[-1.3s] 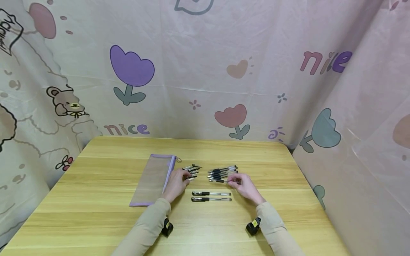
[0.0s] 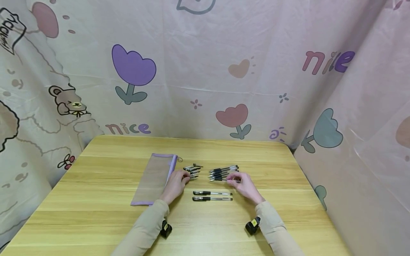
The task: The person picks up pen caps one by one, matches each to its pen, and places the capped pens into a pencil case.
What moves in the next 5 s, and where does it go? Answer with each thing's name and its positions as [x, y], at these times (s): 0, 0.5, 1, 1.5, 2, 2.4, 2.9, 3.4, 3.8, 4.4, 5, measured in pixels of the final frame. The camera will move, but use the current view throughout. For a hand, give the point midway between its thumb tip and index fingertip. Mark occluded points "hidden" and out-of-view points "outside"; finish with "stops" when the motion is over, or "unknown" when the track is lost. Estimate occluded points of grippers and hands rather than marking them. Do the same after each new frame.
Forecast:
black gel pen: [225, 180] [225, 180] [224, 179] [222, 179] [220, 179] [221, 179] [217, 180] [217, 181] [216, 182] [215, 180] [215, 186]
clear pen cap with black clip: [192, 178] [196, 180] [199, 181] [201, 181] [202, 181] [200, 180] [203, 181] [202, 182] [202, 182] [199, 180] [200, 185]
left hand: [185, 179] [189, 180] [193, 181] [194, 181] [195, 181] [194, 180] [197, 182] [197, 182] [196, 183] [193, 180] [193, 185]
right hand: [223, 183] [221, 182] [220, 182] [219, 182] [217, 182] [218, 181] [215, 183] [214, 183] [213, 184] [218, 183] [222, 190]

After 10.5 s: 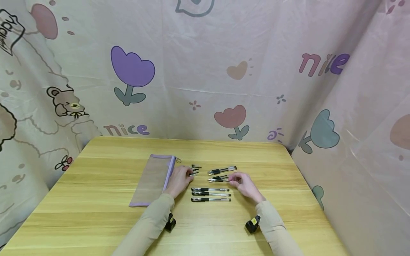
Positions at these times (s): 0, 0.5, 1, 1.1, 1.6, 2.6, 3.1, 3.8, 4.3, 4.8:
clear pen cap with black clip: [193, 175] [193, 176] [193, 176] [193, 176] [194, 178] [198, 182] [201, 181] stops
left hand: [189, 177] [189, 177] [188, 179] [188, 179] [188, 177] [193, 183] stops
right hand: [225, 184] [225, 184] [225, 184] [225, 184] [226, 181] [221, 183] [219, 183] [217, 183] stops

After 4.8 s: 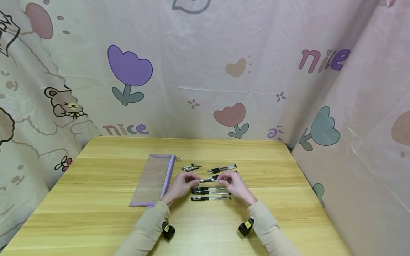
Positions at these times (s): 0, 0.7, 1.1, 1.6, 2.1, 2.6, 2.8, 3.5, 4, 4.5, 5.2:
left hand: [195, 183] [194, 182] [192, 181] [191, 182] [191, 183] [191, 184] [191, 184] [192, 185] [191, 184] [188, 180] [187, 180]
right hand: [214, 183] [212, 182] [216, 182] [221, 183] [221, 185] [221, 186] [221, 186] [221, 187] [221, 187] [222, 178] [223, 178]

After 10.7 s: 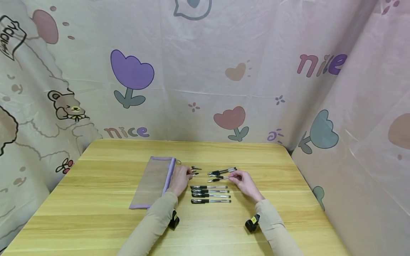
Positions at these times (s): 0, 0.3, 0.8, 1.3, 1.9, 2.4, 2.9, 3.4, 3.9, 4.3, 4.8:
clear pen cap with black clip: [193, 174] [192, 172] [191, 171] [195, 173] [200, 176] stops
left hand: [187, 177] [186, 176] [182, 172] [188, 174] [192, 177] [193, 177] [194, 178] stops
right hand: [225, 180] [226, 180] [225, 180] [224, 180] [220, 179] [218, 179] [217, 180] [215, 180] stops

